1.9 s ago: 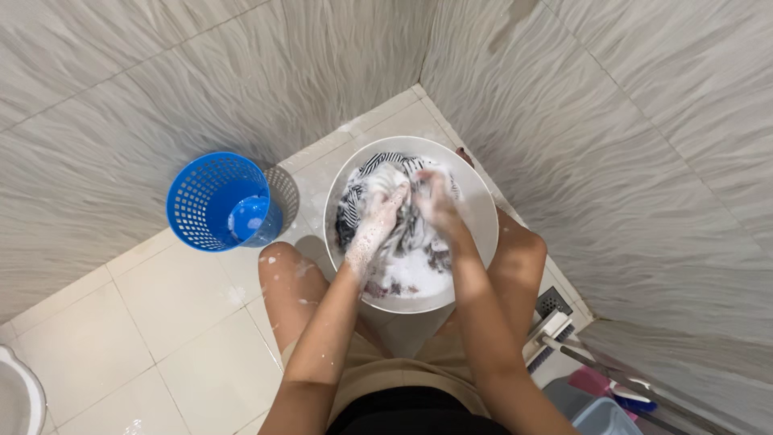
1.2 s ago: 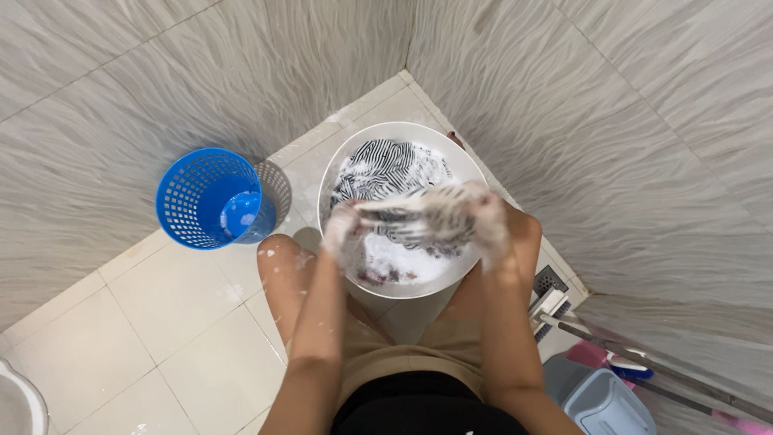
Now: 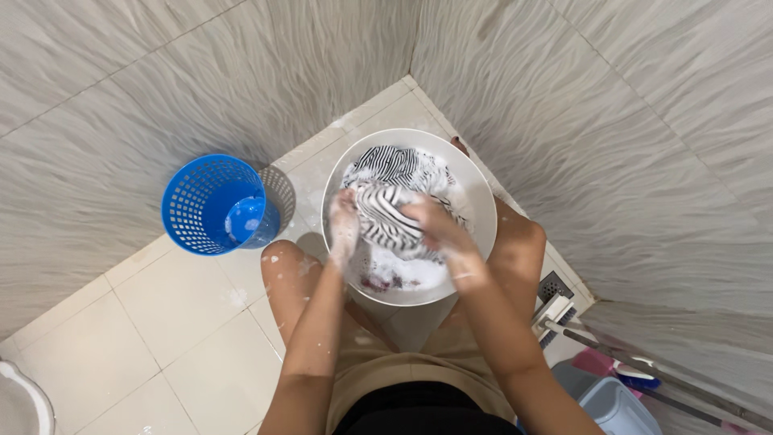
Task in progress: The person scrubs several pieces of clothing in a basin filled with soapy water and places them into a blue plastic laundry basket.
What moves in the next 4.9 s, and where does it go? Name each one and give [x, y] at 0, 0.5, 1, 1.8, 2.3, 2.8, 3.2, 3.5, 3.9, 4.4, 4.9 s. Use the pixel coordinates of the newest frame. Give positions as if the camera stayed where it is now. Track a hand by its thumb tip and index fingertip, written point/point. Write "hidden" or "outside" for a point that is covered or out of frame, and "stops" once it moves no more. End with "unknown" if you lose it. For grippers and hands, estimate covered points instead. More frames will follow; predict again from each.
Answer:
white garment with black stripes: [391, 220] [411, 227] [417, 220] [409, 221] [431, 212] [407, 230] [415, 225] [407, 225] [413, 215] [411, 220] [393, 226]
left hand: [344, 199]/[345, 192] [407, 222]/[410, 221] [393, 188]/[408, 194] [406, 196]/[406, 193] [354, 210]/[365, 204] [414, 207]/[415, 199] [393, 191]/[404, 192] [410, 204]/[413, 203] [364, 200]/[365, 201] [462, 231]/[458, 224] [360, 204]/[353, 206]
right hand: [399, 213]/[383, 206] [415, 246]/[408, 200] [387, 204]/[385, 198] [401, 169]/[398, 171] [510, 153]/[505, 168] [419, 218]/[414, 208] [365, 225]/[371, 211] [400, 181]/[401, 175] [456, 182]/[457, 179] [417, 208]/[406, 211] [411, 223]/[408, 221]

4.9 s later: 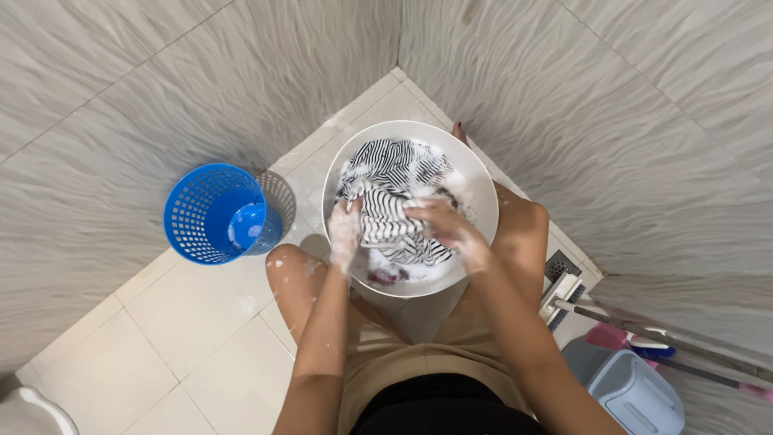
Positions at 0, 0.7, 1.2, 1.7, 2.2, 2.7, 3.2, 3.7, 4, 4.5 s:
white garment with black stripes: [393, 221] [406, 207] [422, 216] [423, 216] [414, 210] [426, 192] [425, 229] [406, 205] [407, 196] [378, 197]
left hand: [358, 201]/[351, 204] [358, 191]/[381, 184] [421, 200]/[425, 194] [421, 203]/[419, 195] [404, 194]/[406, 180] [393, 198]/[392, 195] [454, 224]/[458, 217] [314, 192]/[346, 193] [322, 185]/[348, 174] [328, 185]/[343, 172]
right hand: [411, 216]/[407, 215] [430, 210]/[438, 180] [394, 207]/[398, 191] [392, 197]/[388, 193] [402, 164]/[395, 169] [471, 143]/[468, 145] [417, 212]/[407, 222] [517, 157]/[502, 159] [494, 156]/[491, 150] [458, 176]/[440, 167]

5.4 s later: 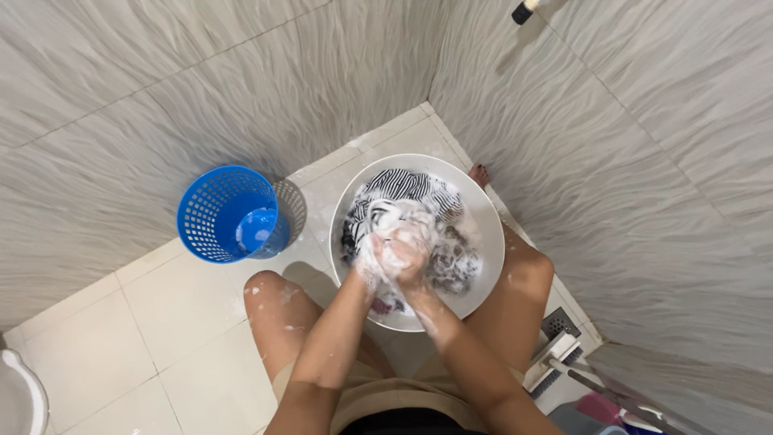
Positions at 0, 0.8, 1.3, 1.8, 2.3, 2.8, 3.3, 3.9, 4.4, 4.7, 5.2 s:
white garment with black stripes: [402, 227] [404, 234] [414, 235] [404, 239] [395, 239] [410, 245] [408, 245] [415, 251] [416, 247] [413, 246] [417, 238]
left hand: [405, 210]/[415, 211] [390, 204]/[410, 209] [394, 209]/[409, 207] [402, 230]/[413, 223] [346, 216]/[370, 220] [378, 216]/[406, 219] [421, 229]/[429, 228] [388, 255]/[395, 251] [396, 234]/[407, 228] [411, 241]/[419, 230] [432, 255]/[415, 219]
right hand: [379, 237]/[387, 248] [417, 267]/[415, 223] [376, 239]/[386, 213] [415, 224]/[416, 213] [455, 222]/[463, 203] [413, 239]/[419, 215] [386, 236]/[394, 208] [441, 253]/[447, 222] [412, 245]/[409, 227] [423, 213]/[425, 204] [436, 196]/[428, 195]

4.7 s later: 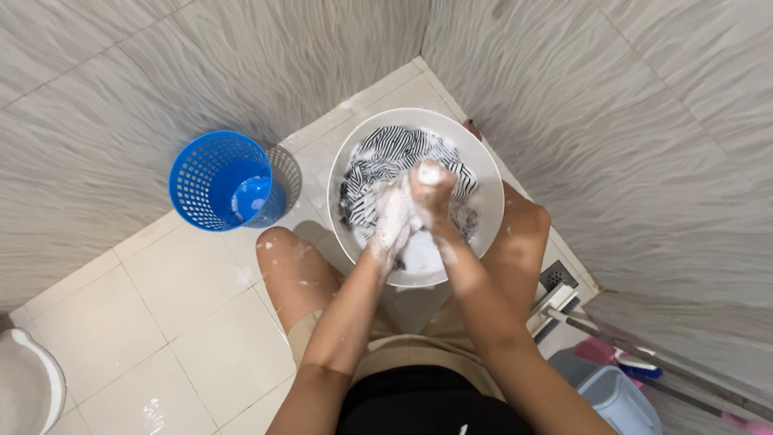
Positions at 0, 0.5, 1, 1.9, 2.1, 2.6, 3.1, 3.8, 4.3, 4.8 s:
white garment with black stripes: [411, 197] [415, 184] [380, 162] [398, 193] [402, 193] [404, 183] [406, 193] [399, 189] [390, 196] [391, 202]
left hand: [408, 191]/[416, 181] [431, 198]/[412, 163] [351, 153]/[359, 145] [353, 179]/[365, 186] [381, 186]/[393, 194] [348, 179]/[380, 166] [414, 166]/[421, 156] [408, 170]/[418, 163] [417, 172]/[423, 164] [392, 231]/[386, 224]
right hand: [420, 161]/[421, 152] [433, 140]/[424, 140] [448, 191]/[458, 164] [458, 164]/[454, 160] [459, 184]/[463, 155] [448, 185]/[455, 165] [434, 144]/[441, 134] [387, 187]/[391, 168] [399, 173]/[400, 166] [430, 217]/[435, 212]

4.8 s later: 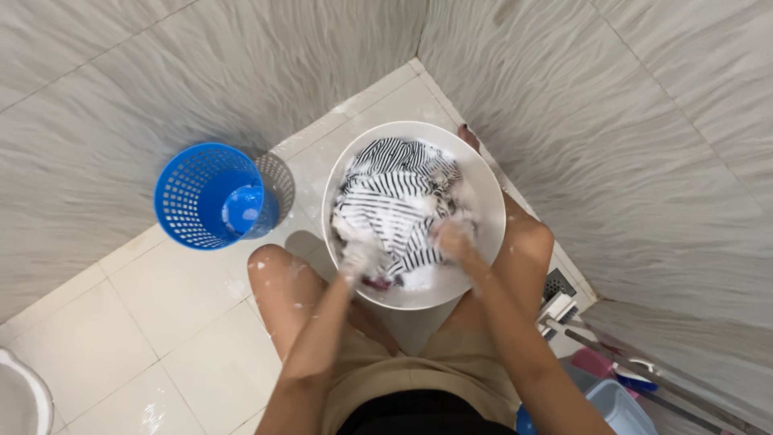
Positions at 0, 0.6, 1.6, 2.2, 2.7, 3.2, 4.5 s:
white garment with black stripes: [393, 221] [395, 220] [398, 224] [416, 226] [414, 222] [402, 220] [405, 207]
left hand: [393, 253]/[388, 244] [394, 267]/[387, 261] [415, 201]/[423, 196] [383, 223]/[388, 221] [375, 204]/[389, 201] [411, 196]/[417, 191] [411, 196]/[421, 194]
right hand: [432, 237]/[438, 232] [404, 264]/[408, 252] [396, 198]/[396, 207] [463, 180]/[473, 188] [434, 232]/[434, 208] [425, 180]/[425, 185] [416, 185]/[420, 169]

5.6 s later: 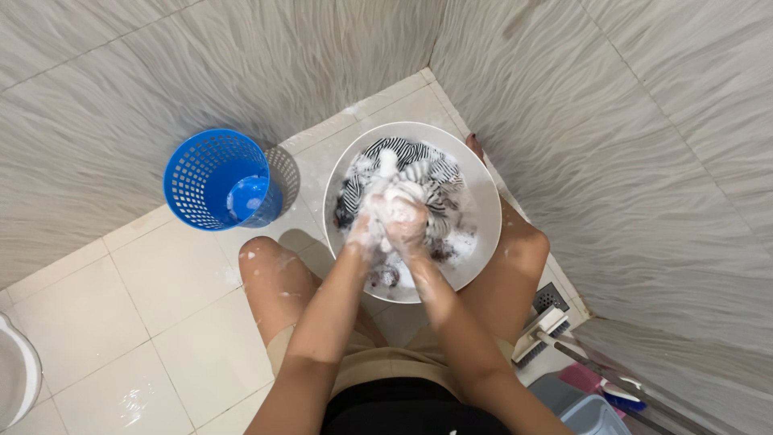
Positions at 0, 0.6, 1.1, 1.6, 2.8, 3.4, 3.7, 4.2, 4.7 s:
white garment with black stripes: [405, 201] [396, 207] [419, 213] [404, 215] [401, 221] [397, 210] [400, 217] [397, 214] [405, 216]
left hand: [393, 185]/[404, 181] [372, 184]/[394, 181] [379, 205]/[384, 198] [371, 194]/[381, 192] [396, 195]/[406, 202] [391, 194]/[406, 193] [401, 193]/[413, 190] [408, 195]/[421, 193] [404, 188]/[408, 183]
right hand: [387, 199]/[395, 179] [447, 188]/[452, 178] [495, 194]/[488, 191] [419, 227]/[420, 191] [419, 220]/[416, 189] [389, 189]/[399, 172] [398, 194]/[406, 181] [398, 177]/[402, 173] [414, 193]/[422, 186]

